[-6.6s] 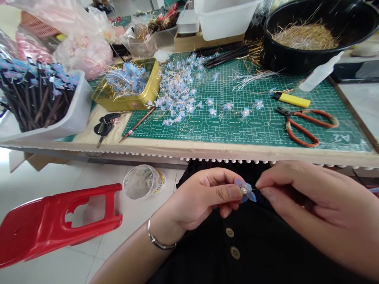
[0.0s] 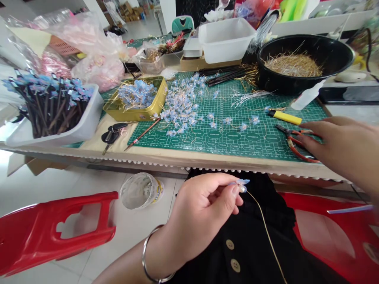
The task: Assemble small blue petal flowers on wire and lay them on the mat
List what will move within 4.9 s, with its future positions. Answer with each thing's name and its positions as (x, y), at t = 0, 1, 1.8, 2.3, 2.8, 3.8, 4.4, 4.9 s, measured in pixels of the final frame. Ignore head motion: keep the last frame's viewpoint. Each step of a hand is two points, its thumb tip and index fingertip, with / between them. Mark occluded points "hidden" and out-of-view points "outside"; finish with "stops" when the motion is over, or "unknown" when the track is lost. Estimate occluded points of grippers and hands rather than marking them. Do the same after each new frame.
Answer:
blue petal flower on gold wire: (242, 185) (243, 180) (238, 178) (240, 177) (236, 169) (232, 164) (228, 158) (211, 149)
left hand: (238, 186)/(246, 189) (236, 185)/(240, 187) (234, 178)/(236, 190) (236, 174)/(238, 188) (232, 169)/(233, 180) (229, 162)/(229, 170) (231, 154)/(227, 164) (208, 146)/(207, 159)
right hand: (294, 134)/(300, 139) (251, 183)/(249, 192) (250, 179)/(246, 188) (251, 179)/(248, 194) (249, 177)/(238, 188) (237, 170)/(239, 182) (234, 160)/(229, 166) (257, 19)/(258, 29)

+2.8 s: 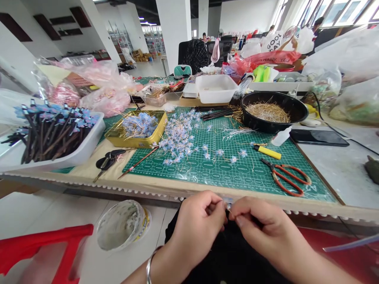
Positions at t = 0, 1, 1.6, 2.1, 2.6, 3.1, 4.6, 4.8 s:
blue petal flower on gold wire: (229, 204) (225, 199) (221, 193) (206, 184) (210, 187) (215, 190) (238, 214) (243, 221)
left hand: (225, 204)/(226, 216) (222, 197)/(222, 205) (223, 189)/(220, 199) (203, 181)/(202, 191) unknown
right hand: (240, 214)/(231, 226) (229, 207)/(231, 219) (226, 196)/(222, 202) (237, 85)/(238, 91) (213, 96)/(212, 99) (222, 190)/(218, 196) (235, 210)/(229, 211) (231, 197)/(232, 206)

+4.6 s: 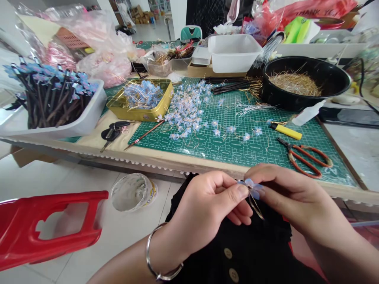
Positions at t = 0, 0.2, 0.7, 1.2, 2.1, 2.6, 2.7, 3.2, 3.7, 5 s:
blue petal flower on gold wire: (253, 189) (258, 196) (253, 197) (246, 173) (250, 147) stops
blue petal flower on gold wire: (258, 132) (258, 132) (258, 132) (258, 132) (287, 145) (283, 195) (283, 208) (294, 256) (273, 222) (247, 179)
red-handled scissors: (304, 157) (304, 157) (304, 157) (304, 157) (304, 157) (304, 157) (304, 157) (304, 157) (304, 157) (325, 166)
left hand: (250, 184)/(246, 198) (256, 192)/(251, 206) (247, 194)/(247, 212) (240, 167)/(235, 184) (251, 136)/(249, 140) (289, 195)/(287, 189) (285, 204)/(289, 200) (285, 241)/(294, 254) (273, 215)/(273, 214) (256, 183)/(248, 175)
right hand: (250, 184)/(243, 185) (245, 172)/(246, 181) (240, 189)/(242, 197) (280, 140)/(270, 142) (301, 146)/(293, 155) (290, 189)/(279, 194) (291, 193)/(281, 198) (310, 231)/(305, 240) (334, 227)/(317, 217) (310, 161)/(303, 145)

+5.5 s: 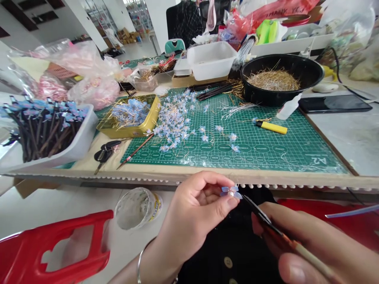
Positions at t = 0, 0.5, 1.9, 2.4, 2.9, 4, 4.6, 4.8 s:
blue petal flower on gold wire: (232, 192) (241, 201) (243, 208) (246, 211) (253, 215) (234, 193) (236, 192) (237, 193)
red-handled scissors: (295, 194) (280, 243) hidden hidden (288, 249) (309, 143) (313, 143) (313, 143)
left hand: (241, 198)/(233, 187) (242, 204)/(242, 197) (236, 202)/(242, 203) (240, 206)/(245, 207) (252, 208)/(245, 212) (235, 194)/(232, 193) (236, 191)/(232, 190) (232, 194)/(234, 192)

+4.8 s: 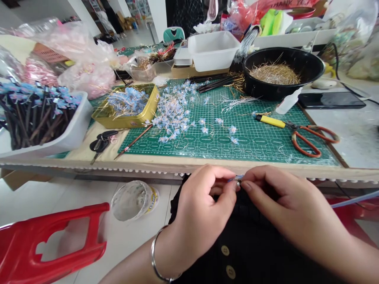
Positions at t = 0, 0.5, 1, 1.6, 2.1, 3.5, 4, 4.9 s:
blue petal flower on gold wire: (238, 181) (240, 187) (235, 182) (236, 182) (226, 179) (191, 151) (216, 159) (234, 176)
left hand: (233, 181)/(235, 179) (237, 183)/(236, 186) (231, 182)/(231, 183) (230, 180)/(232, 182) (227, 174)/(222, 176) (190, 145)/(187, 152) (223, 160)/(211, 158) (237, 176)/(225, 173)
right hand: (248, 181)/(243, 189) (246, 191)/(250, 204) (243, 183)/(240, 194) (244, 183)/(238, 194) (264, 189)/(259, 201) (205, 26)/(207, 36) (218, 175)/(215, 182) (236, 190)/(250, 213)

